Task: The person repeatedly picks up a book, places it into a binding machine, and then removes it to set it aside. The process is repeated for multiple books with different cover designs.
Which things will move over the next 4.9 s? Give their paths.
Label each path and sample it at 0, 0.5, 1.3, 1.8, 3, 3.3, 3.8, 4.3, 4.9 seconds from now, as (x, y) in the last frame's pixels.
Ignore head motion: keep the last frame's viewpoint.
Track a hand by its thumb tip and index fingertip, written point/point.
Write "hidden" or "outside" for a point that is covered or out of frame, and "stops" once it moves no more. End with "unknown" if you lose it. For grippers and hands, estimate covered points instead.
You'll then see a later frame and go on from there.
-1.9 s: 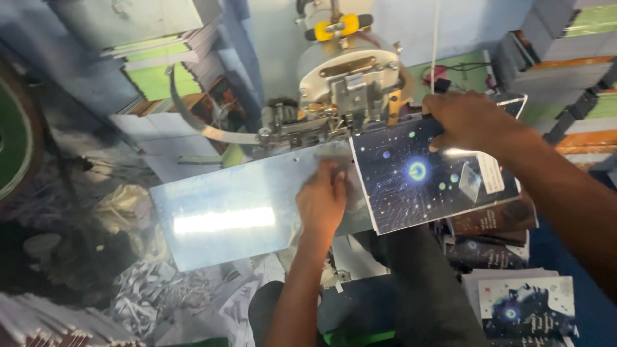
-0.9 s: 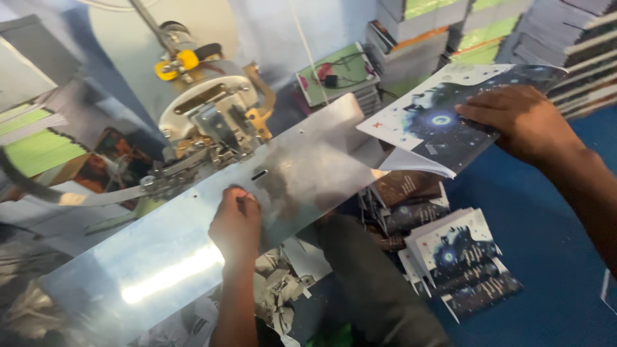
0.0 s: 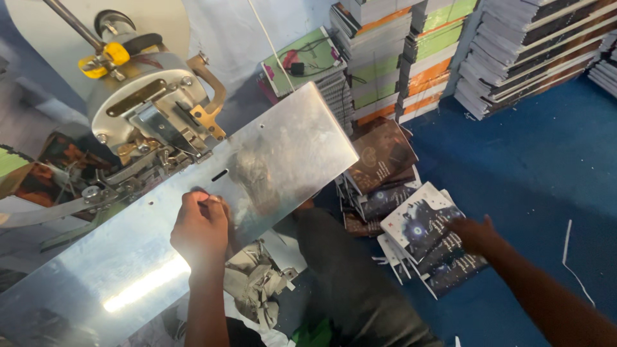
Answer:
left hand: (213, 198)/(205, 198) (212, 199)/(203, 198) (210, 206)/(197, 189) (207, 206)/(195, 190) outside outside outside outside outside
right hand: (467, 249)/(444, 224) (431, 149)/(427, 116) (281, 152)/(274, 120) (222, 167)/(225, 134) (217, 170)/(221, 140) (220, 170)/(222, 138) (228, 165)/(229, 133) (219, 165)/(225, 134) (201, 185)/(204, 176)

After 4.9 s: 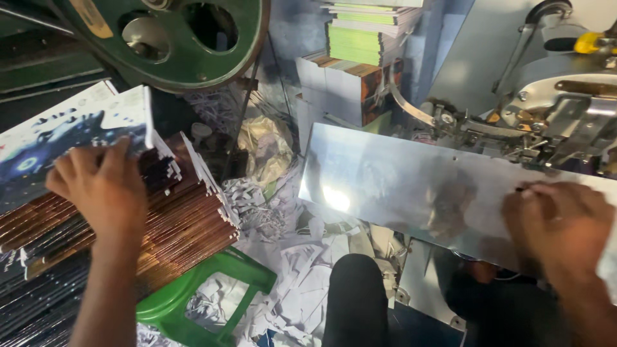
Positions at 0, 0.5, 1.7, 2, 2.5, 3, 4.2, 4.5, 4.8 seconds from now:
blue and white face-cover book: (72, 147) (89, 162) (309, 179) (343, 179) (364, 186) (383, 197) (327, 193) (322, 171) (317, 158)
left hand: (126, 162)/(122, 151) (190, 176)/(190, 164) (273, 150)/(262, 130) (307, 151)/(295, 132) (331, 166)/(321, 139) (309, 164)/(296, 159) (269, 229)/(273, 218) (265, 221)/(262, 203) (254, 215)/(251, 196)
right hand: (533, 191)/(541, 188) (277, 145)/(274, 148) (364, 189)/(355, 174) (394, 191)/(384, 177) (411, 204)/(403, 191) (425, 203)/(413, 192) (368, 221)/(384, 184) (381, 215)/(387, 173) (376, 236)/(368, 200)

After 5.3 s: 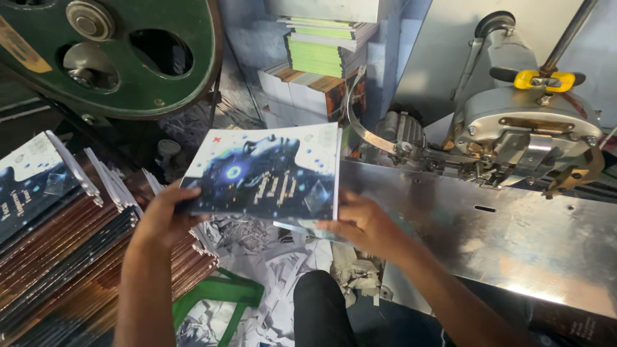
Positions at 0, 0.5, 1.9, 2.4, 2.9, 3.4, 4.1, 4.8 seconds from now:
blue and white face-cover book: (265, 173) (298, 187) (401, 215) (426, 216) (433, 220) (439, 223) (471, 229) (490, 232)
left hand: (195, 187)/(205, 179) (232, 148)/(233, 147) (335, 165)/(339, 167) (364, 169)/(359, 171) (367, 171)/(365, 173) (375, 178)/(375, 170) (402, 194)/(404, 175) (418, 198)/(420, 177)
right hand: (326, 227)/(319, 221) (352, 174)/(348, 178) (464, 185)/(478, 206) (495, 195)/(528, 182) (503, 202)/(512, 178) (508, 207)/(518, 183) (549, 213)/(555, 190) (540, 208)/(559, 186)

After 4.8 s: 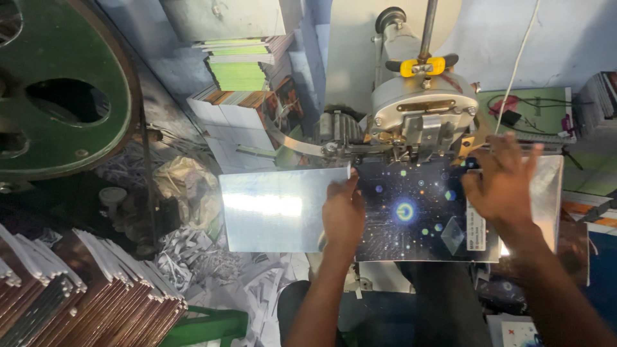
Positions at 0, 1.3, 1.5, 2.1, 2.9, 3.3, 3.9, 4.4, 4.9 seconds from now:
blue and white face-cover book: (424, 210) (467, 214) (472, 214) (534, 215) outside outside outside stops
left hand: (357, 193)/(355, 172) (391, 200)/(391, 178) (389, 201)/(391, 177) (377, 207)/(381, 191) (389, 212)/(387, 205) (387, 212)/(386, 206) (387, 211)/(385, 204) (389, 217)/(384, 186) (371, 217)/(365, 192)
right hand: (462, 176)/(472, 153) (446, 187)/(453, 167) (447, 189)/(456, 164) (507, 196)/(502, 149) outside outside (616, 329)/outside (535, 216)/(557, 179) (437, 213)/(443, 185)

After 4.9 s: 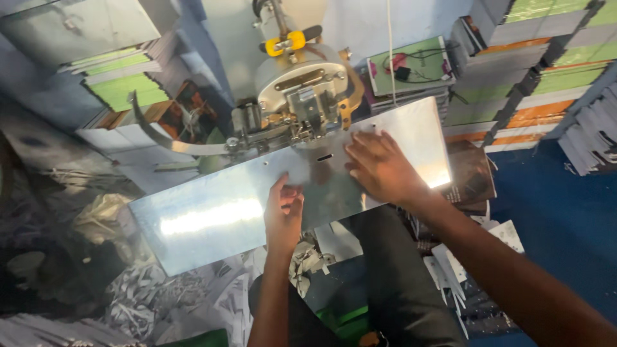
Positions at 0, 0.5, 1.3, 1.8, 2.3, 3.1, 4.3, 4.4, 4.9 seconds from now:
blue and white face-cover book: hidden hidden outside outside outside hidden (48, 326) (71, 305) (113, 279)
left hand: (300, 197)/(287, 176) (249, 216)/(218, 197) (106, 280)/(46, 274) outside outside outside (29, 307)/outside (45, 295)/(5, 289) (68, 283)/(51, 286)
right hand: (352, 173)/(349, 147) (266, 205)/(248, 179) (211, 200)/(196, 172) (211, 204)/(194, 176) (213, 203)/(196, 174) outside/(19, 286) (200, 230)/(188, 222) (210, 225)/(199, 216) (228, 217)/(217, 206)

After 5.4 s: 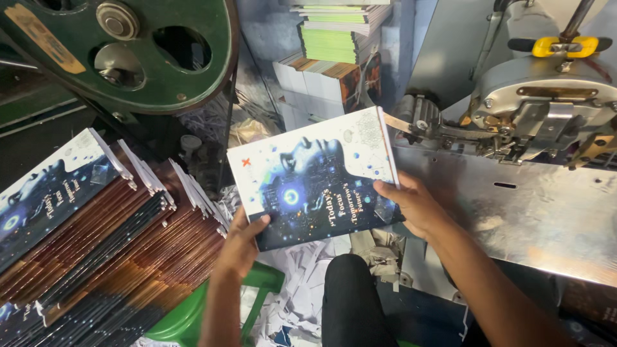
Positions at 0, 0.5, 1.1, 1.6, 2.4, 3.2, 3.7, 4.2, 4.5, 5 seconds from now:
blue and white face-cover book: (313, 179) (288, 187) (295, 190) (305, 154) (344, 178) (409, 191) (436, 197) (456, 199) (469, 201) (469, 200)
left hand: (269, 221)/(265, 199) (250, 225)/(243, 207) (233, 217)/(239, 203) (228, 169)/(241, 161) (297, 145)/(294, 146) (356, 154)/(348, 158) (377, 159)/(369, 160) (395, 162)/(388, 160) (405, 163)/(399, 159) (407, 167)/(391, 153)
right hand: (377, 186)/(369, 172) (362, 205)/(354, 190) (367, 243)/(357, 225) (367, 186)/(360, 174) (400, 164)/(405, 174) (475, 177)/(476, 181) (505, 181)/(507, 184) (530, 191)/(550, 160) (544, 194)/(555, 160) (541, 198)/(553, 164)

